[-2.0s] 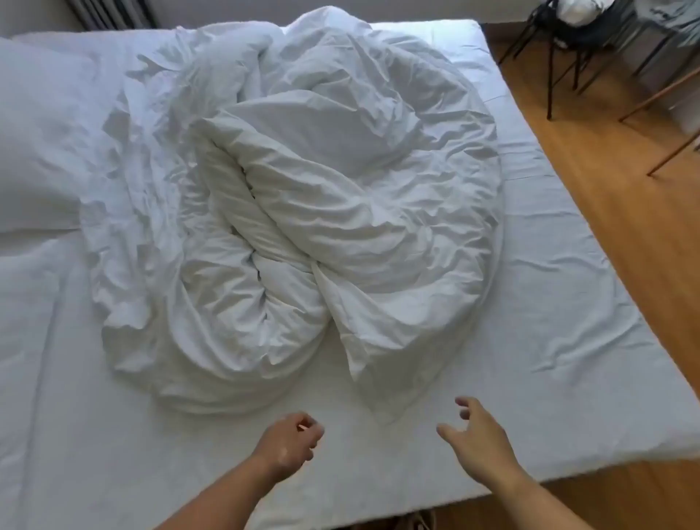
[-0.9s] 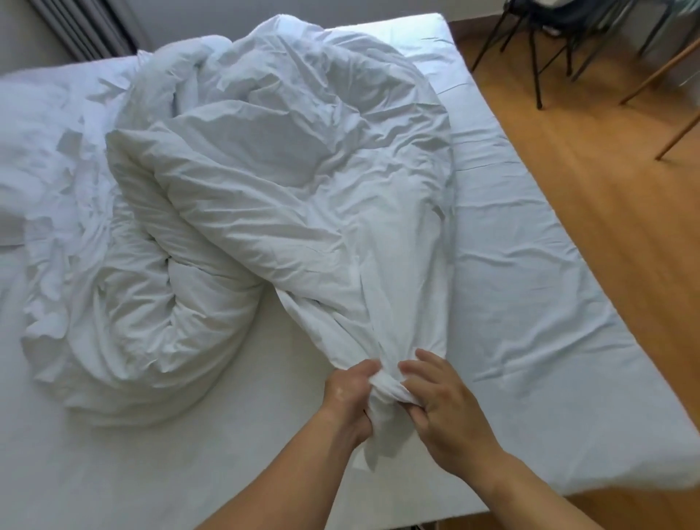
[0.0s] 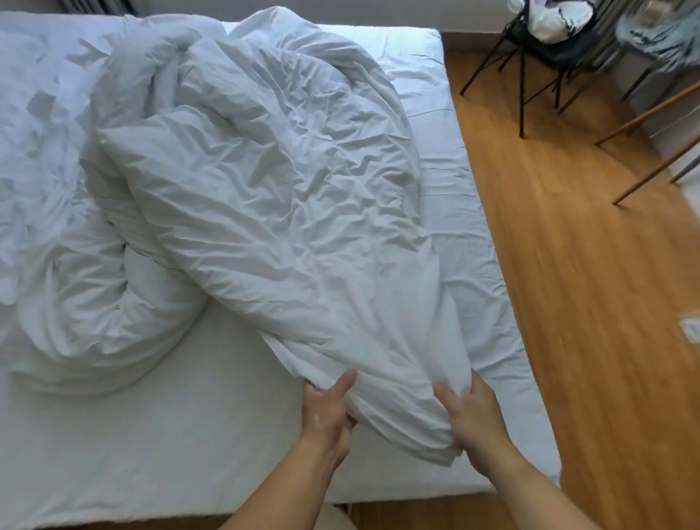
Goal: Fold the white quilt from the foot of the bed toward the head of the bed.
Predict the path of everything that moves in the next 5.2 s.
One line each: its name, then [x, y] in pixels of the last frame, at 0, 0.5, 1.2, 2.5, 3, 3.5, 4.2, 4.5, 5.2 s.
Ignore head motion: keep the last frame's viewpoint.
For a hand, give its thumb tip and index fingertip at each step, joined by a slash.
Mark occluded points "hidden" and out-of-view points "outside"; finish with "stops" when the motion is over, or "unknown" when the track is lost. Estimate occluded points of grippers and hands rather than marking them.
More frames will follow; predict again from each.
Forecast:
white quilt: [230, 197] [337, 206] [400, 242] [337, 322] [317, 307] [274, 279] [230, 323] [241, 323] [271, 221]
left hand: [359, 373]/[344, 361] [449, 372]/[408, 363] [511, 419]/[467, 423] [471, 465]/[453, 466] [363, 432]/[349, 424] [278, 333]/[248, 330] [274, 457]/[279, 439] [289, 426]/[284, 399] [286, 298]/[301, 261]
right hand: [433, 381]/[438, 365] [522, 393]/[530, 384] [563, 423]/[567, 406] [503, 486]/[495, 462] [451, 486]/[444, 421] [332, 405]/[335, 362] [343, 487]/[362, 472] [325, 501]/[317, 442] [394, 274]/[401, 266]

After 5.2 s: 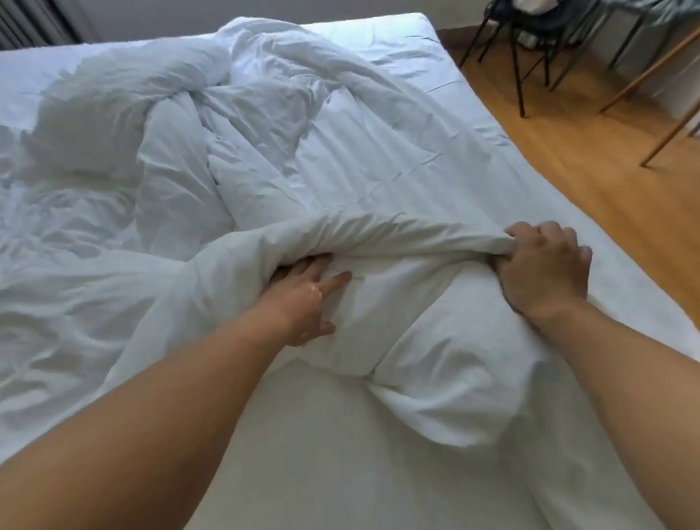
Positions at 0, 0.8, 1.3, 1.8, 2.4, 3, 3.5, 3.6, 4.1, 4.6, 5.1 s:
white quilt: [295, 213] [313, 224] [288, 255] [237, 386] [57, 414] outside [142, 291] [126, 289] [83, 305] outside outside
left hand: [339, 323]/[349, 265] [349, 344]/[359, 327] [320, 411]/[318, 415] outside outside outside outside outside outside outside outside
right hand: [502, 254]/[507, 241] [424, 371]/[417, 337] [454, 422]/[487, 445] outside outside outside [112, 358]/[121, 323] [58, 391]/[52, 344] outside/[30, 412] outside outside

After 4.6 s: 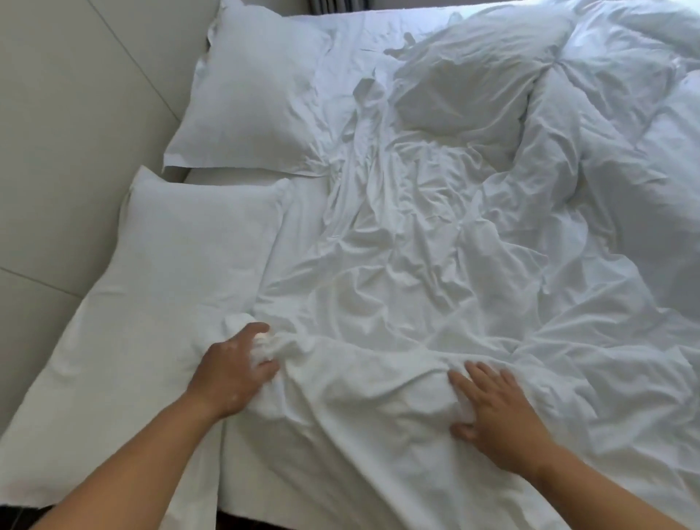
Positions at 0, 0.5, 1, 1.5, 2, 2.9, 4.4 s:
white quilt: [525, 262] [433, 295] [429, 336] [427, 352] [398, 347] [400, 331] [453, 457]
left hand: [281, 368]/[270, 332] [284, 440]/[268, 405] [269, 451]/[254, 413] [265, 501]/[278, 478] [242, 498]/[221, 461] [230, 483]/[254, 484] outside
right hand: [453, 438]/[450, 378] [347, 523]/[359, 485] outside [382, 467]/[391, 474] [336, 469]/[338, 419] [331, 372]/[339, 346] outside

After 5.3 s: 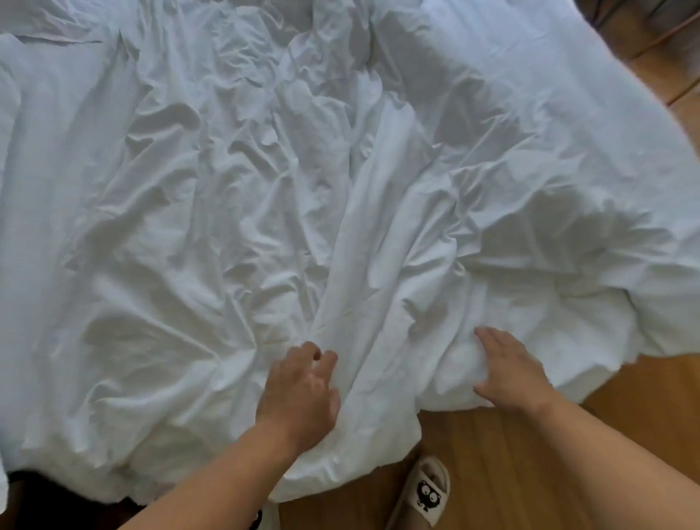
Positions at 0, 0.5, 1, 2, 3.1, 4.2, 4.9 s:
white quilt: [350, 197] [468, 197] [546, 174] [590, 157] outside outside [464, 153]
left hand: [341, 387]/[337, 356] [479, 357]/[475, 357] [634, 305]/[584, 263] [623, 284]/[576, 273] outside outside outside
right hand: [473, 382]/[480, 325] [540, 370]/[550, 369] [688, 315]/outside outside/[680, 272] outside outside outside

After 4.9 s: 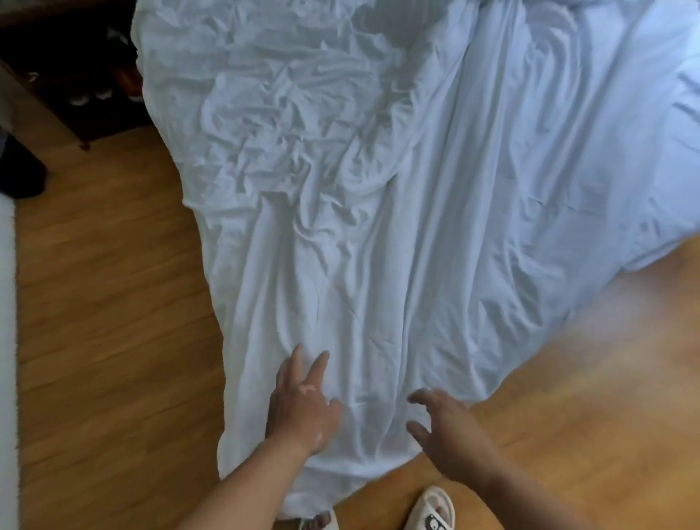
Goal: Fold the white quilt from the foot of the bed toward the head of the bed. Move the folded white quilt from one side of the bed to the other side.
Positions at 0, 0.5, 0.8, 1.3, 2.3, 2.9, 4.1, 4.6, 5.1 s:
left hand: [339, 391]/[322, 346] [402, 401]/[363, 406] outside/[657, 304] outside outside outside outside outside outside
right hand: [406, 423]/[405, 400] [682, 405]/[666, 381] outside outside outside outside outside outside outside

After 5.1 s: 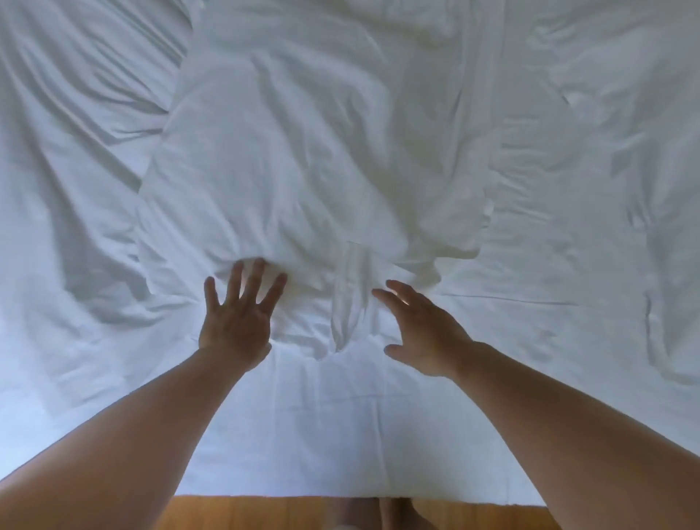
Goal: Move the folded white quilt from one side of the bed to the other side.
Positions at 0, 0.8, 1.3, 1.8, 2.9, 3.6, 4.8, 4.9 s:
white quilt: [241, 142] [286, 121] [346, 118] [374, 153] [246, 165] [150, 175] [184, 213] [177, 221]
left hand: [274, 336]/[279, 268] [431, 295]/[421, 309] [391, 332]/[406, 316] [407, 406]/[399, 386] [202, 272]/[213, 238] outside [29, 348]/[43, 332] [84, 364]/[102, 319]
right hand: [386, 345]/[376, 286] [417, 337]/[423, 243] unknown

